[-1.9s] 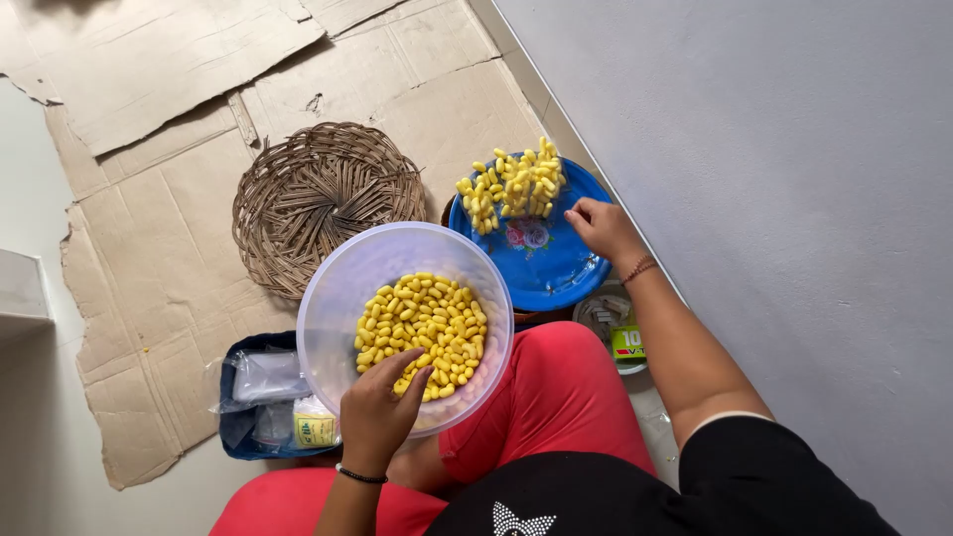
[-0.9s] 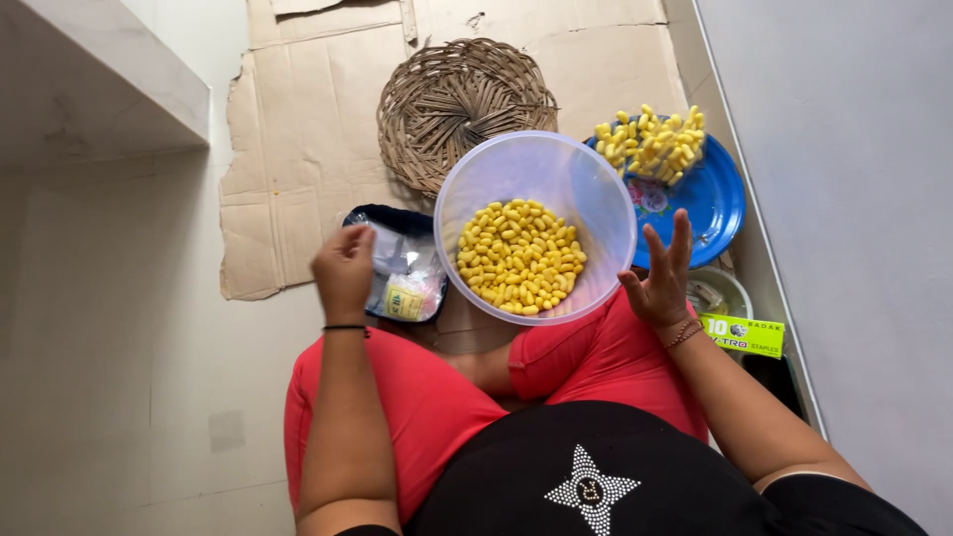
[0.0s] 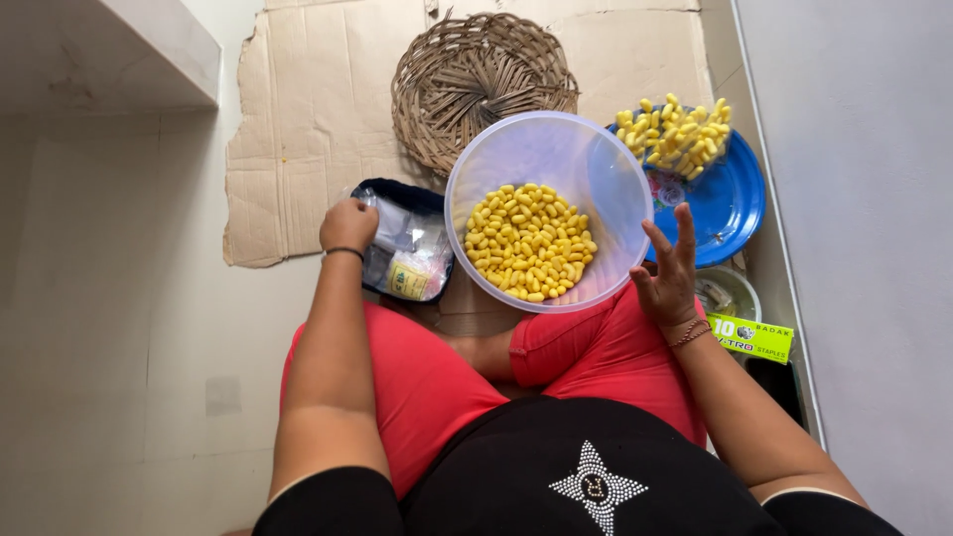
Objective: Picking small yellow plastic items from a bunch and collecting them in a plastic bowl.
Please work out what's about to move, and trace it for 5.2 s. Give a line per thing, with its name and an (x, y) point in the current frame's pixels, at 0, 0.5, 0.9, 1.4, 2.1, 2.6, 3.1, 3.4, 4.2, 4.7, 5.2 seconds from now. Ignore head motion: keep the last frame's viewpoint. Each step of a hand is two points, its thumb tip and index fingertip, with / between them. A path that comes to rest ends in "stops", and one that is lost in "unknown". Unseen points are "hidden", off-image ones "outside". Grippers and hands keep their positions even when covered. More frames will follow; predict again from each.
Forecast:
small clear plastic bag: hidden hidden hidden (370, 220) (538, 217) (560, 229) (555, 248) (559, 251) (553, 200) (546, 212) (550, 209)
left hand: (371, 208)/(368, 209) (441, 245)/(414, 236) (399, 223)/(402, 229) (360, 210)/(343, 213) (537, 205)/(544, 184) (559, 202)/(539, 229) (567, 224)/(539, 241) (571, 232)/(542, 246) (566, 217)/(561, 162) (545, 202)/(559, 165) (564, 200)/(571, 161)
right hand: (631, 271)/(644, 220) (634, 271)/(635, 226) (636, 272)/(633, 227) (650, 265)/(661, 216) (546, 208)/(545, 210) (583, 215)/(575, 207) (569, 235)/(566, 220) (571, 235)/(576, 231) (569, 184)/(555, 185) (564, 193)/(558, 197) (560, 190)/(558, 189)

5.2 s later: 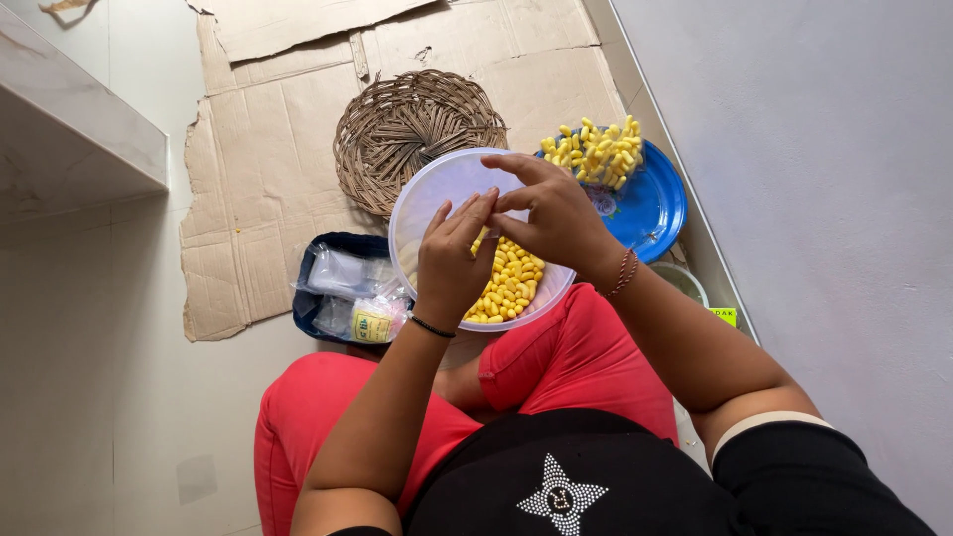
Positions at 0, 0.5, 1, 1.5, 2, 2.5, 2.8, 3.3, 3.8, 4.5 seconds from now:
small clear plastic bag: (487, 235) (481, 238) (470, 233) (455, 229) (456, 242) (452, 237) (457, 230) (474, 227) (475, 214) (486, 212)
small yellow oval piece: hidden hidden hidden hidden hidden hidden (476, 195) (481, 211) (488, 208) (497, 208)
left hand: (498, 226)/(497, 190) (489, 236)/(499, 202) (485, 232)/(487, 214) (478, 229)/(470, 218) (484, 237)/(475, 227) (478, 240)/(469, 226) (481, 235)/(473, 218) (496, 230)/(491, 211) (500, 218)/(492, 178) (493, 208)/(486, 186)
right hand: (492, 217)/(491, 216) (484, 233)/(480, 227) (481, 236)/(480, 231) (480, 210)/(478, 207) (480, 241)/(485, 244) (477, 203)/(482, 200) (477, 204)/(478, 186) (490, 213)/(484, 207) (509, 194)/(501, 200) (516, 201)/(501, 199)

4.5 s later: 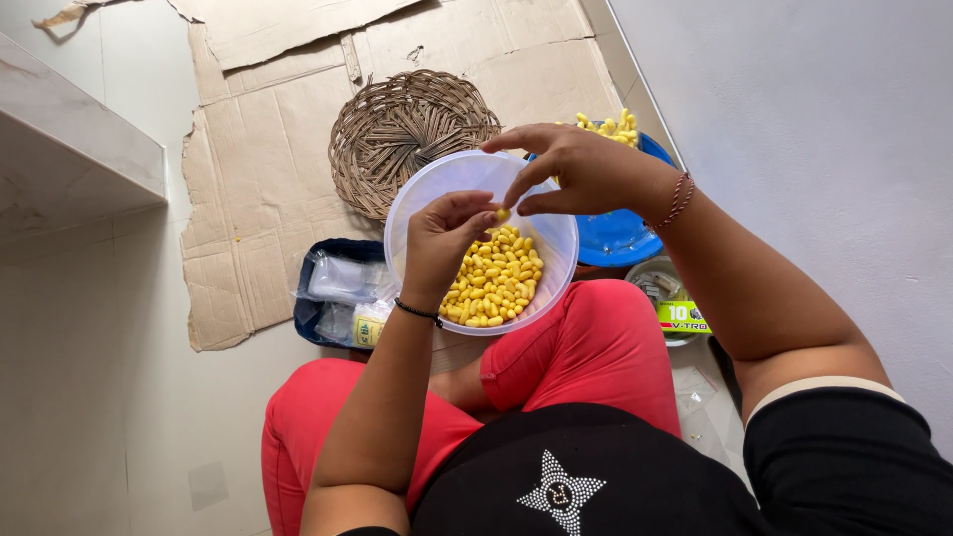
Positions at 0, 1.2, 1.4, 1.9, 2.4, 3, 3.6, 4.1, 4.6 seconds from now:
small clear plastic bag: (490, 219) (439, 223) (433, 226) (427, 225) (443, 231) (469, 237) (462, 236) (444, 229) (452, 225)
small yellow oval piece: hidden hidden hidden hidden (485, 192) (479, 229) (465, 232) (437, 223) (446, 221)
left hand: (496, 215)/(489, 193) (443, 220)/(423, 196) (437, 223)/(417, 200) (430, 222)/(411, 203) (455, 232)/(431, 207) (476, 244)/(453, 216) (466, 238)/(461, 222) (435, 229)/(430, 215) (443, 227)/(438, 215)
right hand: (520, 209)/(505, 208) (486, 157)/(478, 151) (500, 242)/(498, 228) (504, 244)/(507, 239) (490, 186)/(492, 175) (515, 207)/(496, 220) (484, 222)/(469, 223) (486, 244)/(486, 235) (501, 250)/(504, 246)

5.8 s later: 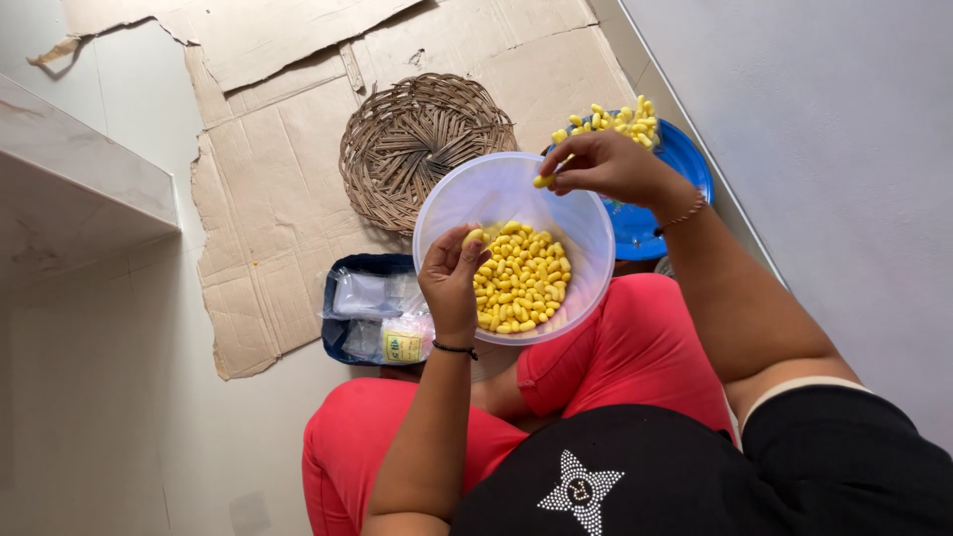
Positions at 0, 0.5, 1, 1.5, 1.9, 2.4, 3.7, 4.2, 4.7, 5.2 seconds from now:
small clear plastic bag: (476, 240) (509, 241) (521, 241) (530, 239) (525, 233) (523, 239) (478, 240) (473, 240) (513, 236) (517, 237)
small yellow oval piece: (542, 180) (525, 223) (523, 235) (527, 238) (517, 231) (516, 239) hidden hidden hidden hidden
small yellow oval piece: hidden hidden hidden hidden hidden hidden hidden (503, 182) (522, 228) (527, 231)
left hand: (474, 242)/(465, 228) (514, 247)/(507, 227) (516, 245)/(507, 230) (533, 246)/(522, 229) (535, 238)/(521, 218) (539, 243)/(529, 218) (504, 240)/(494, 222) (495, 243)/(487, 225) (541, 249)/(533, 230) (551, 246)/(541, 225)
right hand: (554, 185)/(539, 172) (537, 218)/(539, 210) (544, 219)/(532, 223) (555, 243)/(530, 226) (546, 233)/(529, 221) (550, 233)/(530, 228) (531, 260)/(525, 251) (509, 182)/(496, 176) (545, 198)/(531, 212) (557, 226)/(548, 231)

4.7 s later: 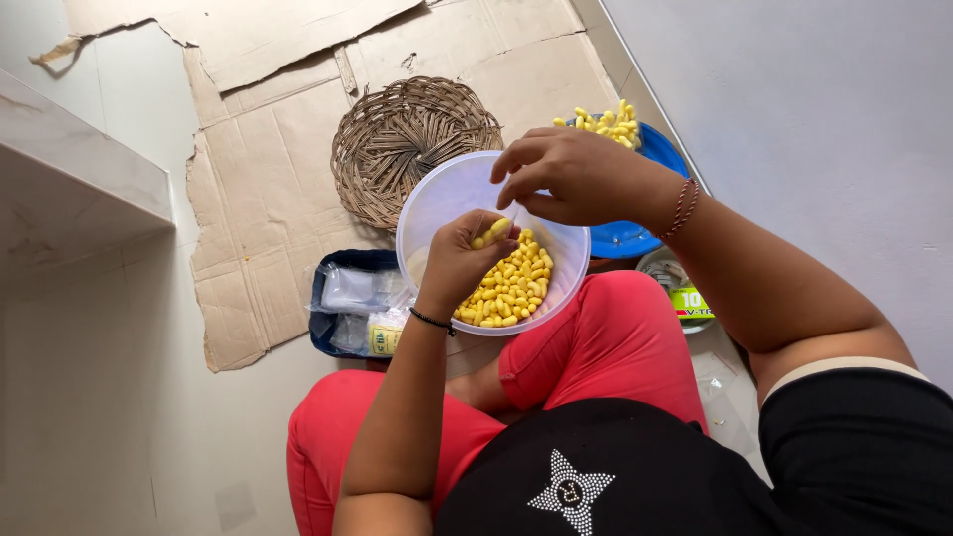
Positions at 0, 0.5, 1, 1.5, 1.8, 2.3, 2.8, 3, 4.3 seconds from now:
small clear plastic bag: (493, 232) (497, 234) (481, 236) (470, 238) (465, 238) (463, 237) (479, 241) (487, 239) (487, 234)
small yellow oval piece: (502, 225) (506, 228) (487, 230) (472, 234) (469, 233) (467, 233) (483, 236) hidden hidden
long yellow oval piece: hidden hidden hidden hidden hidden hidden (490, 209) (495, 216) (485, 232)
left hand: (520, 245)/(512, 227) (529, 242)/(520, 223) (507, 237)/(502, 226) (491, 237)/(486, 228) (486, 233)/(481, 225) (487, 234)/(482, 226) (501, 241)/(494, 231) (513, 238)/(504, 229) (511, 232)/(508, 221)
right hand: (519, 195)/(506, 208) (531, 221)/(523, 226) (508, 181)/(495, 186) (495, 260)/(491, 254) (504, 276)/(499, 270) (501, 248)/(500, 242) (506, 206)/(493, 198) (501, 210)/(499, 204) (501, 213)/(501, 222)

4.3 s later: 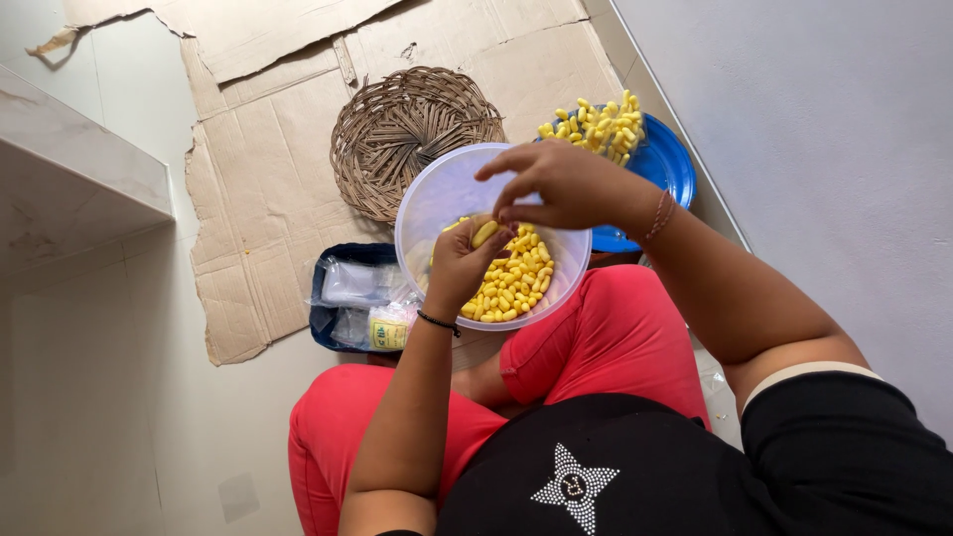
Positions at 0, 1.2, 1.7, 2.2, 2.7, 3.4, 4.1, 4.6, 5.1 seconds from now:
small clear plastic bag: (485, 234) (480, 239) (505, 242) (506, 243) (475, 238) (477, 244) (519, 243) (527, 239) (501, 234)
long yellow oval piece: (484, 232) (479, 239) (502, 244) (500, 244) (469, 240) (471, 245) hidden hidden hidden
small yellow oval piece: hidden (515, 182) (525, 223) hidden hidden hidden hidden hidden hidden
small yellow oval piece: hidden hidden hidden hidden hidden (506, 189) (521, 226) (520, 237) (493, 234)
left hand: (510, 232)/(507, 221) (507, 239)/(499, 224) (533, 243)/(524, 224) (531, 243)/(519, 217) (491, 235)/(488, 216) (496, 247)/(487, 224) (542, 250)/(535, 232) (547, 241)/(542, 226) (527, 235)/(520, 220)
right hand: (500, 215)/(499, 223) (516, 190)/(511, 170) (533, 221)/(521, 218) (537, 227)/(527, 234) (515, 271)/(514, 264) (503, 200)/(500, 183) (527, 229)/(525, 222) (544, 240)/(526, 232) (534, 186)/(515, 179)

